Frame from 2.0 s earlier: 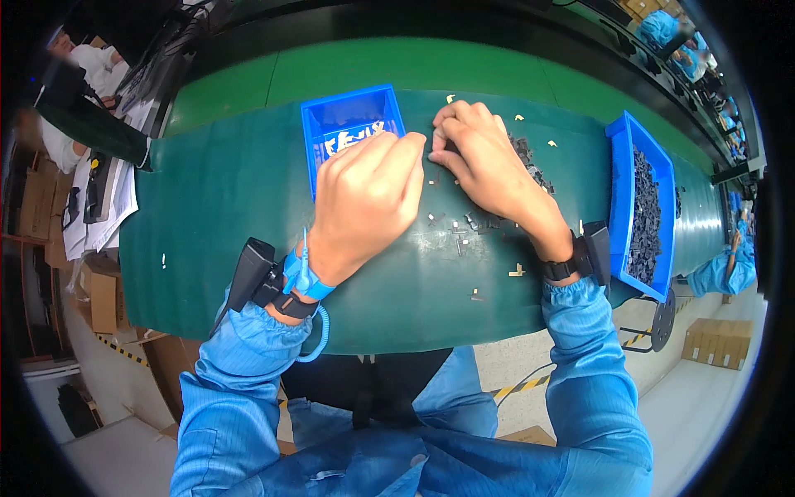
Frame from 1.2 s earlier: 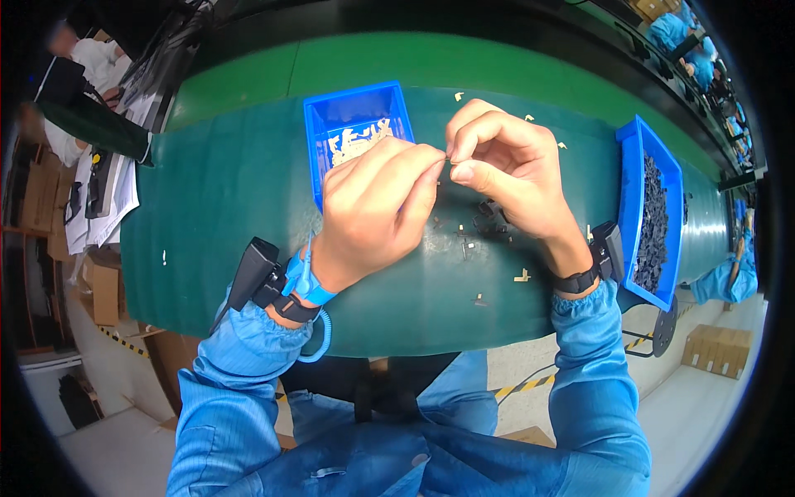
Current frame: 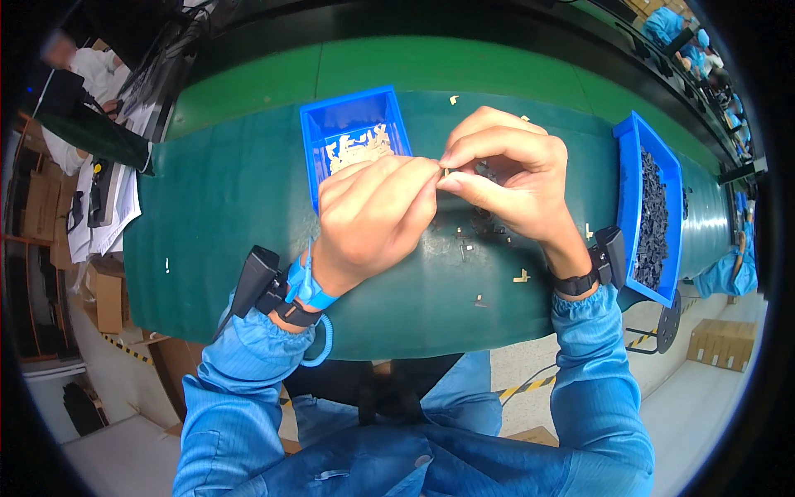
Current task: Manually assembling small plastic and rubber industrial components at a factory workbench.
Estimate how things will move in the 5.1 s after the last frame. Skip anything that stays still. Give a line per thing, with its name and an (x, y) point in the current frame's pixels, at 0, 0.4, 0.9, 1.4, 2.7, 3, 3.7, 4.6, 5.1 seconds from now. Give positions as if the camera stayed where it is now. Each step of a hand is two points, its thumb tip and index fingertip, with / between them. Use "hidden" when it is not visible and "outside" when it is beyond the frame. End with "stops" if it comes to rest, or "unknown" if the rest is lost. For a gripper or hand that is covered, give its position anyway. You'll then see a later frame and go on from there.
left hand: (423, 179)/(428, 166) (419, 174)/(422, 165) (416, 169)/(421, 162) (417, 174)/(425, 159) (413, 167)/(422, 157) (415, 168)/(424, 159) (419, 169)/(428, 159) (415, 166)/(423, 157) (413, 165)/(421, 156)

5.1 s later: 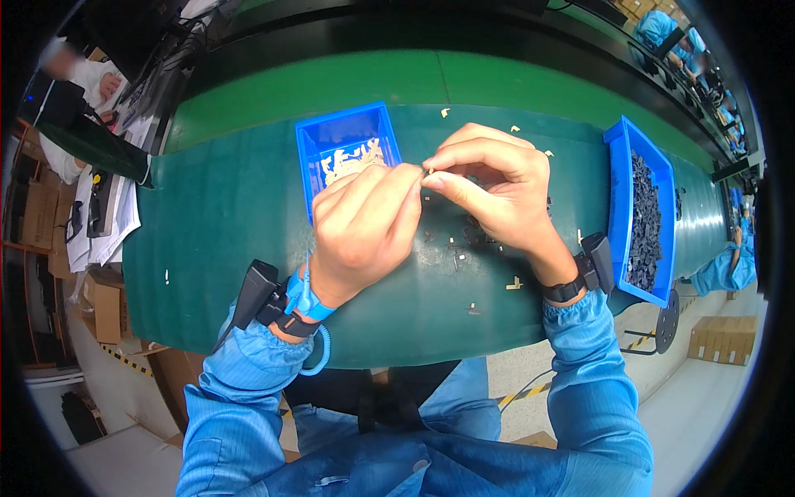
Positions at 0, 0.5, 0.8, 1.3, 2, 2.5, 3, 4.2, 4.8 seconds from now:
right hand: (431, 179)/(429, 163) (430, 180)/(427, 165) (430, 180)/(430, 166) (431, 176)/(432, 160) (439, 180)/(447, 172) (437, 180)/(434, 162) (436, 176)/(426, 162) (438, 190)/(442, 181) (434, 198)/(439, 187)

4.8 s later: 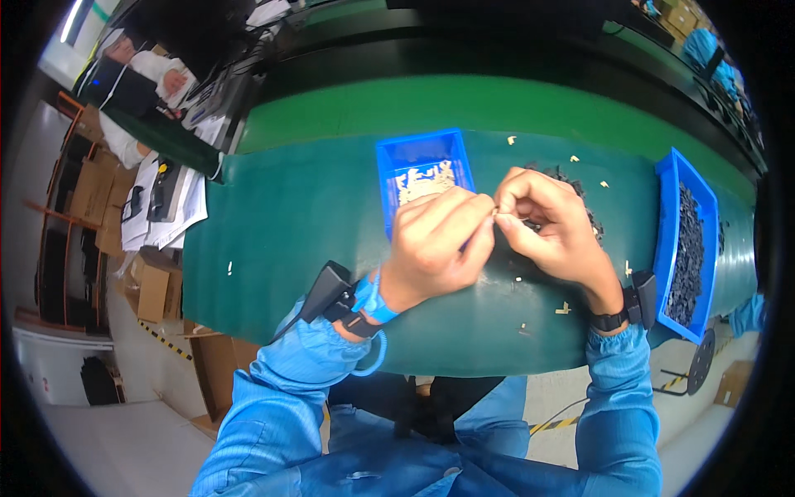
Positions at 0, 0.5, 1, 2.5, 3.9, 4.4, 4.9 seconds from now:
small black part with cream insert: (496, 210) (491, 206) (490, 205) (489, 203) (490, 194) stops
left hand: (481, 214)/(486, 206) (479, 208)/(484, 201) (478, 208)/(482, 202) (474, 205)/(478, 199) (461, 194)/(466, 179) (482, 205)/(479, 188) (485, 203)/(477, 185)
right hand: (500, 223)/(505, 213) (504, 212)/(503, 197) (499, 214)/(503, 202) (500, 217)/(510, 207) (489, 198)/(498, 184) stops

